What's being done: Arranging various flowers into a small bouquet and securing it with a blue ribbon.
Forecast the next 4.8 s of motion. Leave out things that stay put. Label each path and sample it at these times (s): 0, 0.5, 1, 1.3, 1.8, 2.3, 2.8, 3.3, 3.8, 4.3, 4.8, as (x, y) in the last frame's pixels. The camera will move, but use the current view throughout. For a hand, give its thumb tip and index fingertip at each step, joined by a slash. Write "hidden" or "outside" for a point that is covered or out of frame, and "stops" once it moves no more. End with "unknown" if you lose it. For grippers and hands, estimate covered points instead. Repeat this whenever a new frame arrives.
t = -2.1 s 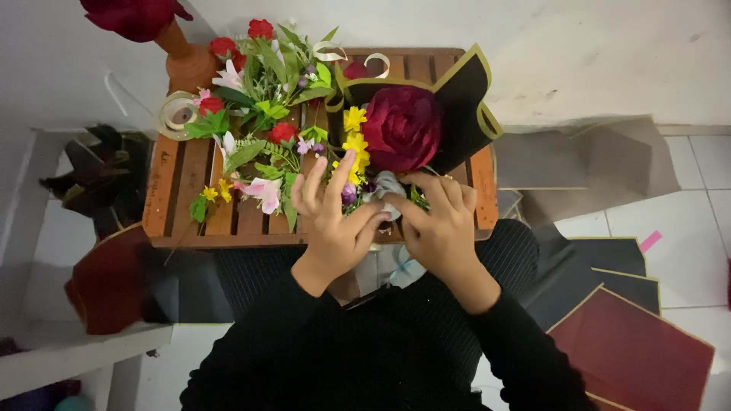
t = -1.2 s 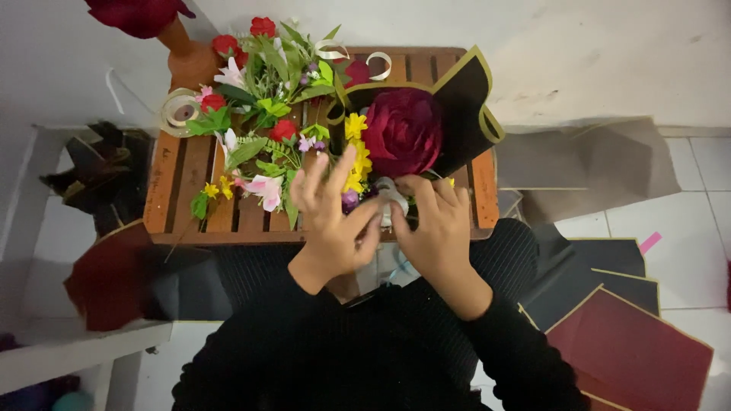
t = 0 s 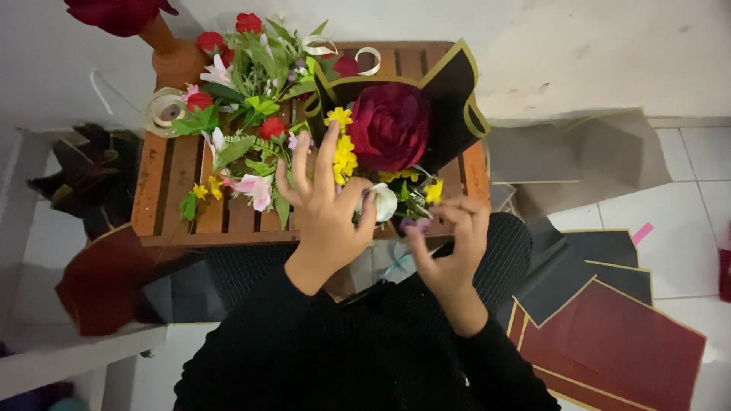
flower bouquet in black gold-edged wrapping: (391, 148) (397, 142) (414, 132) (414, 135) (394, 156) (401, 149) (405, 145) (383, 134) (396, 140) (395, 138) (401, 155)
left hand: (372, 186)/(368, 193) (392, 216)/(400, 211) (396, 220)/(398, 209) (396, 224)/(393, 216) (342, 185)/(277, 120) (337, 203)/(322, 136) (360, 207)/(341, 159) (356, 192)/(342, 178) (360, 203)/(353, 176) (357, 202)/(350, 176) (360, 206)/(333, 137)
right hand: (409, 223)/(430, 208) (400, 228)/(414, 212) (412, 219)/(403, 215) (415, 221)/(400, 218) (406, 230)/(392, 229) (429, 216)/(416, 218) (449, 197)/(426, 199) (434, 195)/(422, 185) (461, 192)/(454, 185) (447, 205)/(444, 195) (460, 205)/(457, 199)

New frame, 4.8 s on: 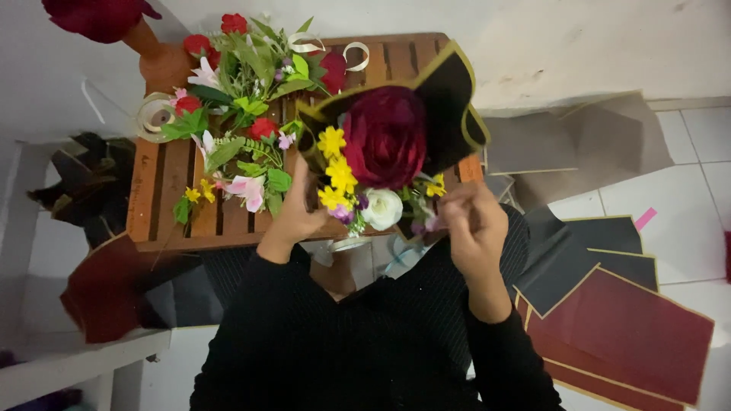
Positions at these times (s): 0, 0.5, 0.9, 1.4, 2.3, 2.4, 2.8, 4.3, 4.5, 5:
flower bouquet in black gold-edged wrapping: (386, 154) (384, 159) (381, 152) (383, 150) (383, 150) (384, 156) (381, 149) stops
left hand: (348, 208)/(317, 139) (351, 202)/(319, 142) (351, 191)/(315, 133) (351, 189)/(315, 131) (339, 195)/(308, 142) (320, 189)/(294, 122) (364, 177)/(387, 147) (317, 178)/(326, 155) (330, 190)/(330, 175) (311, 170)/(309, 175)
right hand: (447, 203)/(444, 197) (445, 193)/(437, 174) (431, 193)/(440, 169) (440, 181)/(442, 173) (405, 185)/(391, 163) (404, 186)/(388, 166) (394, 188)/(393, 168) (396, 180)/(395, 154) (396, 178)/(395, 152) (396, 175)/(389, 155)

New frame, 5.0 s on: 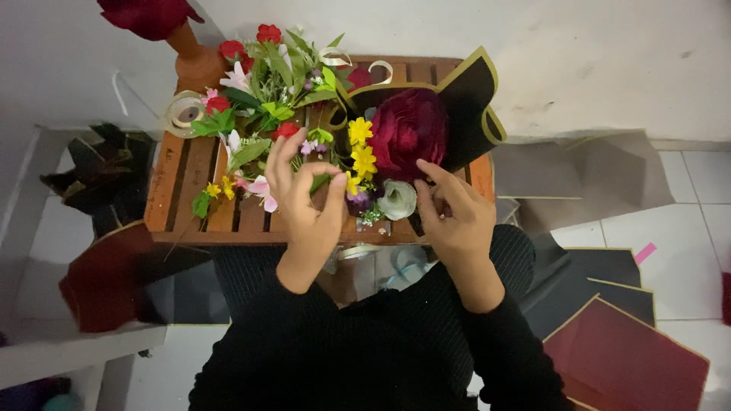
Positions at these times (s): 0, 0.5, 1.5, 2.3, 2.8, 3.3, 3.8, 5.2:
left hand: (343, 170)/(340, 176) (356, 194)/(348, 190) (347, 190)/(355, 196) (378, 206)/(389, 205) (388, 197)/(384, 200) (379, 195)/(381, 200) (376, 192)/(379, 197) (377, 184)/(379, 190)
right hand: (421, 182)/(418, 162) (424, 179)/(421, 160) (424, 183)/(423, 156) (435, 182)/(430, 167) (432, 232)/(433, 217) (414, 206)/(416, 195) (428, 216)/(426, 222) (422, 193)/(420, 189)

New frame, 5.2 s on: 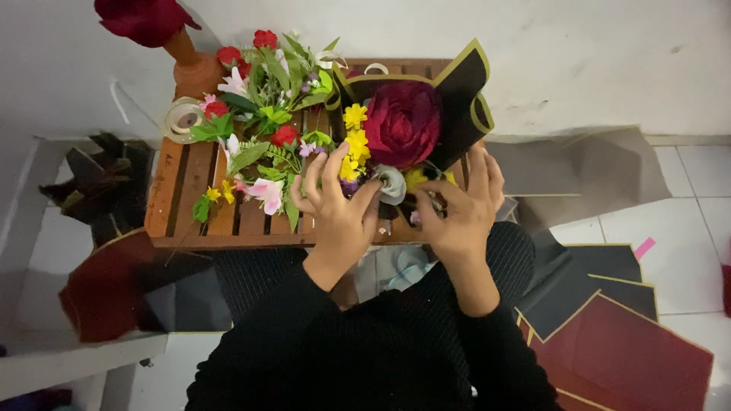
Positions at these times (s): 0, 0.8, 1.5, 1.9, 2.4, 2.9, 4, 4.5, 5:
flower bouquet in black gold-edged wrapping: (403, 146) (405, 145) (402, 148) (403, 150) (403, 151) (404, 145) (364, 136) (353, 151) (350, 165)
left hand: (375, 182)/(377, 189) (379, 189)/(378, 188) (368, 165)/(397, 154) (355, 146)/(363, 146) (364, 149)/(378, 145) (372, 162)/(383, 156) (355, 216)/(340, 172) (327, 223)/(325, 185) (321, 236)/(328, 212)
right hand: (420, 191)/(418, 187) (464, 171)/(465, 158) (402, 177)/(398, 165) (411, 178)/(411, 169) (412, 187)/(408, 164) (457, 216)/(495, 177) (373, 230)/(396, 179) (433, 134)/(456, 62) (453, 158)/(450, 152)

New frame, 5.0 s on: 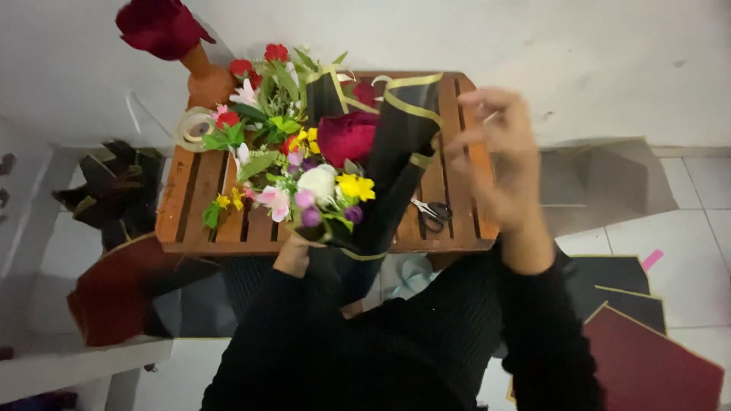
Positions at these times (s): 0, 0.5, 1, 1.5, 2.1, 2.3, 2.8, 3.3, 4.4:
flower bouquet in black gold-edged wrapping: (354, 171) (358, 183) (355, 194) (371, 198) (378, 156) (390, 158) (382, 175) (393, 169) (413, 165)
left hand: (325, 242)/(332, 218) (321, 249)/(325, 217) (321, 254)/(323, 213) (321, 253)/(321, 207) (383, 236)/(350, 192) (374, 234)/(346, 186) (289, 136)/(310, 135) (282, 106)/(286, 72) (375, 227)/(349, 173)
right hand: (452, 163)/(448, 156) (433, 174)/(444, 183) (439, 190)/(439, 184) (445, 167)/(454, 173) (380, 245)/(409, 198) (388, 247)/(407, 207) (405, 254)/(408, 221) (405, 251)/(409, 217) (416, 226)/(426, 195)

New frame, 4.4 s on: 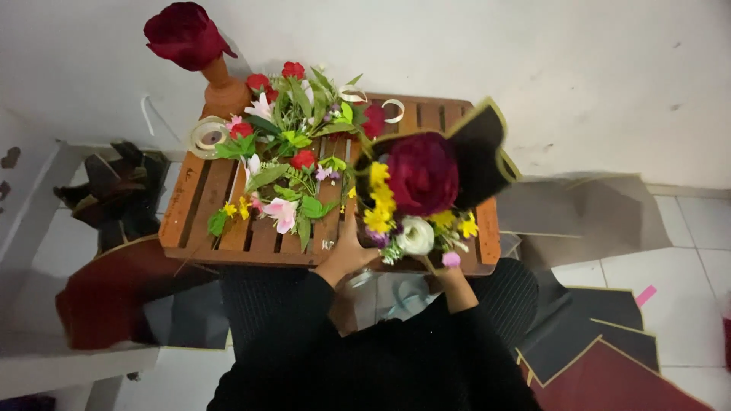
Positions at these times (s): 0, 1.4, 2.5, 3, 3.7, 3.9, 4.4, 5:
flower bouquet in black gold-edged wrapping: (425, 192) (432, 190) (424, 197) (421, 202) stops
left hand: (382, 249)/(360, 194) (414, 198)/(426, 197) (385, 187)/(378, 197) (379, 182)/(372, 194) (378, 187)/(371, 194) (374, 190)/(366, 198) (385, 192)/(371, 205) (373, 199)/(358, 211)
right hand: (424, 252)/(436, 222) (428, 220)/(428, 208) (449, 234)/(446, 223) (417, 241)/(419, 199) (397, 235)/(407, 198) (403, 230)/(411, 204) (400, 230)/(400, 212) (400, 224)/(403, 207)

